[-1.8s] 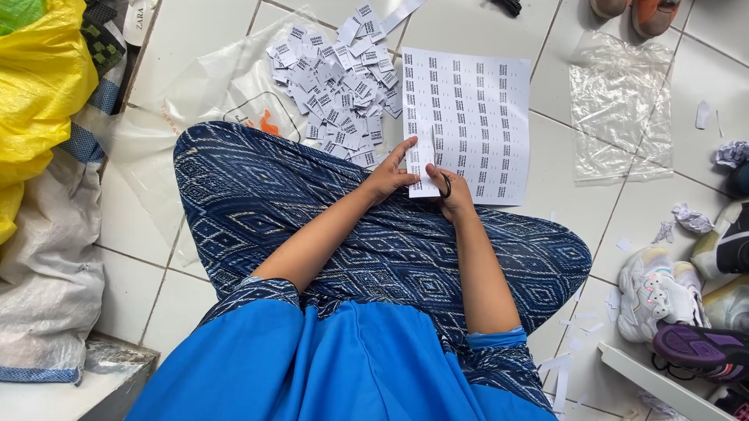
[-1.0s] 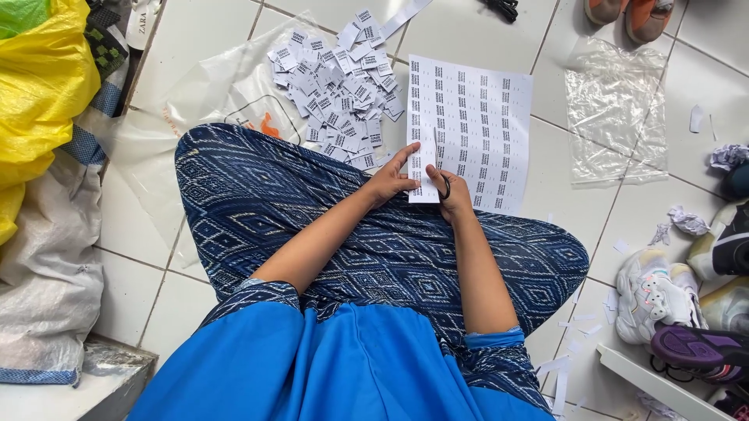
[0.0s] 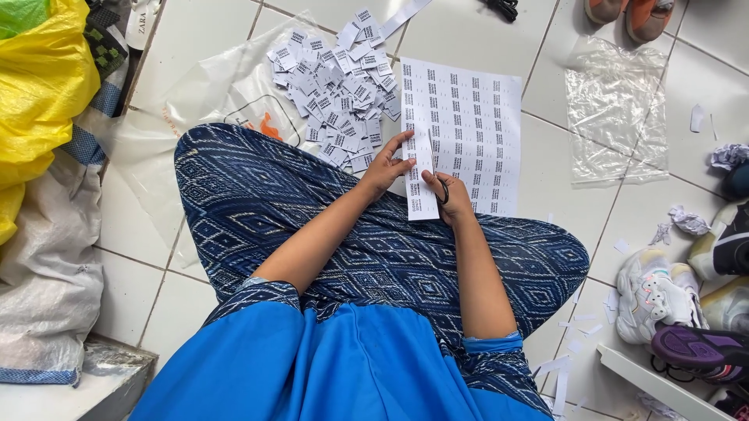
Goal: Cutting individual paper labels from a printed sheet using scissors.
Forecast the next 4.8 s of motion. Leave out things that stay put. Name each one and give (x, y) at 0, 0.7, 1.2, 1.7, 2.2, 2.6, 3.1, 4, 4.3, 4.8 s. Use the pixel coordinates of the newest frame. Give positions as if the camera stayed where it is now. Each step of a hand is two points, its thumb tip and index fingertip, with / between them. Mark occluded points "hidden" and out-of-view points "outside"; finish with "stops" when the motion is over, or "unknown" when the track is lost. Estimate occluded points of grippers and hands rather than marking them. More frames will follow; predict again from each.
left hand: (415, 163)/(412, 132) (415, 173)/(414, 135) (418, 179)/(420, 140) (419, 183)/(422, 145) (416, 157)/(418, 126) (417, 157)/(418, 120) (413, 164)/(413, 127) stops

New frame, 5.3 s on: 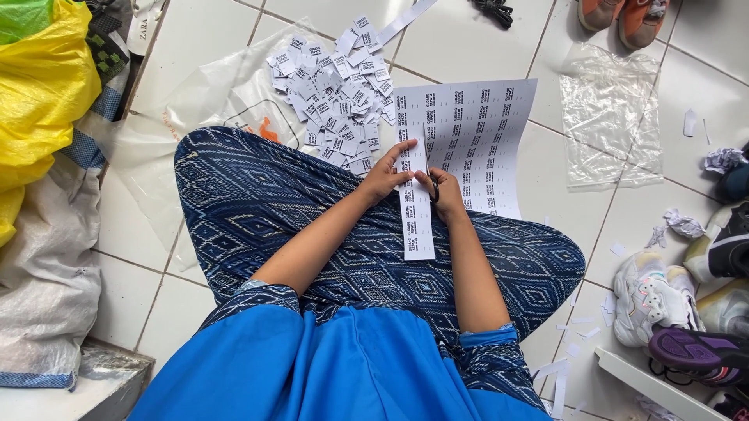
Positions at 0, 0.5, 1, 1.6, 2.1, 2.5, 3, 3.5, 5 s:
right hand: (408, 169)/(412, 180) (408, 171)/(414, 181) (412, 169)/(416, 177) (410, 170)/(415, 178) (412, 165)/(417, 174) (410, 167)/(417, 174) (406, 170)/(413, 176) (409, 167)/(415, 175) (417, 162)/(423, 169)

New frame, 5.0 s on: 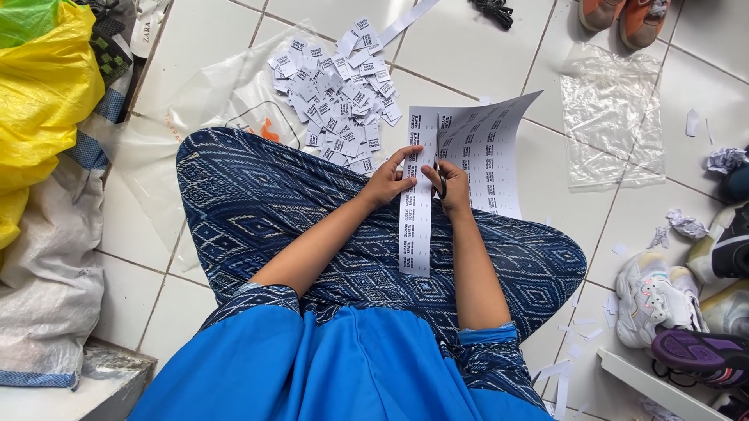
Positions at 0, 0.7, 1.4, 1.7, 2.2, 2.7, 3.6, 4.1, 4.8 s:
black-handled scissors: (438, 165) (440, 163) (442, 160) (442, 161) (448, 156) (454, 166) (475, 143) (489, 152) (538, 155)
printed label sheet: (481, 154) (483, 156) (484, 156) (485, 153) (474, 137) stops
long strip of printed labels: (418, 191) (416, 192) (417, 194) (418, 195) (405, 179) (378, 148) (390, 121) (384, 105) (425, 123)
left hand: (415, 182)/(420, 146) (416, 185)/(424, 150) (416, 189)/(425, 155) (416, 189)/(425, 155) (402, 163)/(398, 129) (369, 140)/(341, 112) (402, 126)/(397, 96) (395, 110)/(396, 83) (358, 94)/(353, 86)
right hand: (419, 163)/(424, 170) (423, 162)/(429, 171) (424, 161)/(430, 169) (423, 162)/(430, 170) (428, 159)/(432, 162) (428, 182)/(435, 164) (442, 160)/(452, 133) (456, 163)/(471, 142) (505, 151)/(531, 140)

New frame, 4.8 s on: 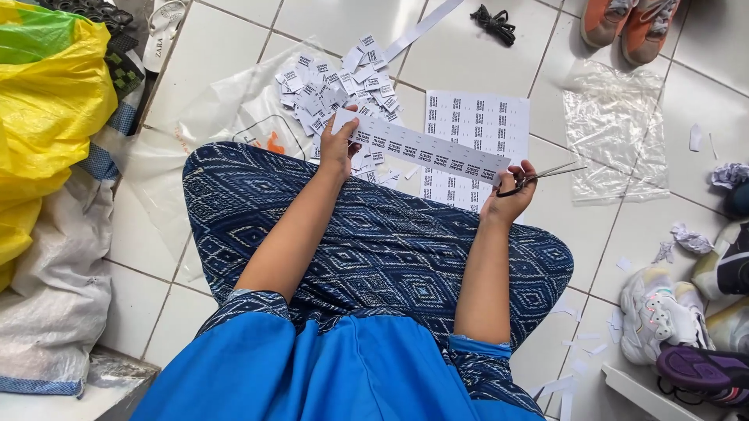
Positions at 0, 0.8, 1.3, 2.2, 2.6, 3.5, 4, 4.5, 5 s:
black-handled scissors: (532, 178) (486, 171) (458, 176) (511, 153) (492, 181) (480, 182) (464, 181) (450, 177) (437, 176)
long strip of printed labels: (423, 147) (424, 146) (426, 153) (490, 129) (463, 144) (431, 151) (433, 151) (424, 150) (424, 151)
left hand: (358, 120)/(354, 112) (368, 146)/(372, 124) (380, 154)/(377, 138) (404, 178)/(405, 163) (383, 154)/(384, 141) (376, 164)/(381, 143) (374, 162)/(380, 142) (372, 162)/(370, 137) (373, 162)/(368, 138)
right hand: (500, 174)/(525, 163) (461, 171)/(478, 165) (437, 174)/(451, 163) (498, 153)/(507, 126) (476, 176)/(488, 165) (457, 182)/(471, 177) (441, 182)/(455, 175) (426, 188)/(440, 180) (409, 197)/(434, 184)

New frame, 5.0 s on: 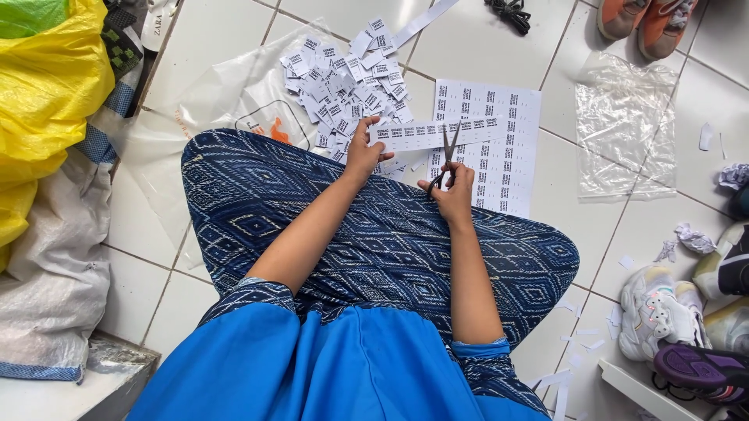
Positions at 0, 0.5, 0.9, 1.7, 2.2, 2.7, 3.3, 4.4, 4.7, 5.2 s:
black-handled scissors: (448, 161) (458, 156) (460, 158) (465, 160) (462, 160) (462, 160) (465, 161) (416, 185) (411, 189) (413, 182)
long strip of printed labels: (435, 134) (434, 135) (434, 135) (433, 137) (433, 137) (433, 137) (433, 137) (430, 119) (432, 122) (442, 129)
left hand: (381, 145)/(376, 118) (380, 146)/(376, 119) (380, 146)/(376, 120) (380, 147)/(377, 121) (380, 147)/(377, 121) (380, 147)/(377, 121) (379, 148)/(376, 121) (377, 137)/(378, 115) (381, 134)/(381, 115) (394, 145)/(392, 122)
right hand: (418, 183)/(444, 170) (439, 178)/(460, 161) (447, 179)/(458, 163) (445, 173)/(462, 163) (442, 175)/(459, 165) (442, 173)/(458, 164) (447, 170)/(463, 158) (398, 200)/(412, 185) (393, 205)/(406, 197) (399, 188)/(400, 186)

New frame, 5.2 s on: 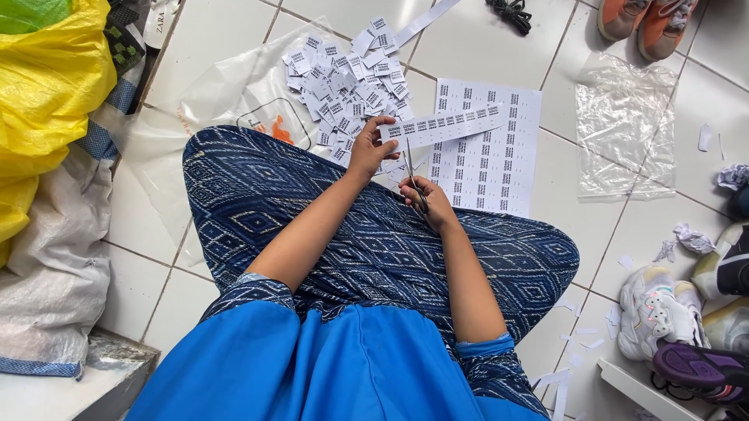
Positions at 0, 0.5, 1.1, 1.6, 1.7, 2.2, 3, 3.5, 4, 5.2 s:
long strip of printed labels: (442, 127) (448, 141) (451, 143) (451, 143) (451, 143) (452, 142) (452, 142) (452, 142) (452, 142) (466, 142)
left hand: (395, 143)/(393, 120) (404, 152)/(402, 128) (405, 154)/(403, 130) (404, 155)/(401, 132) (404, 155)/(400, 132) stops

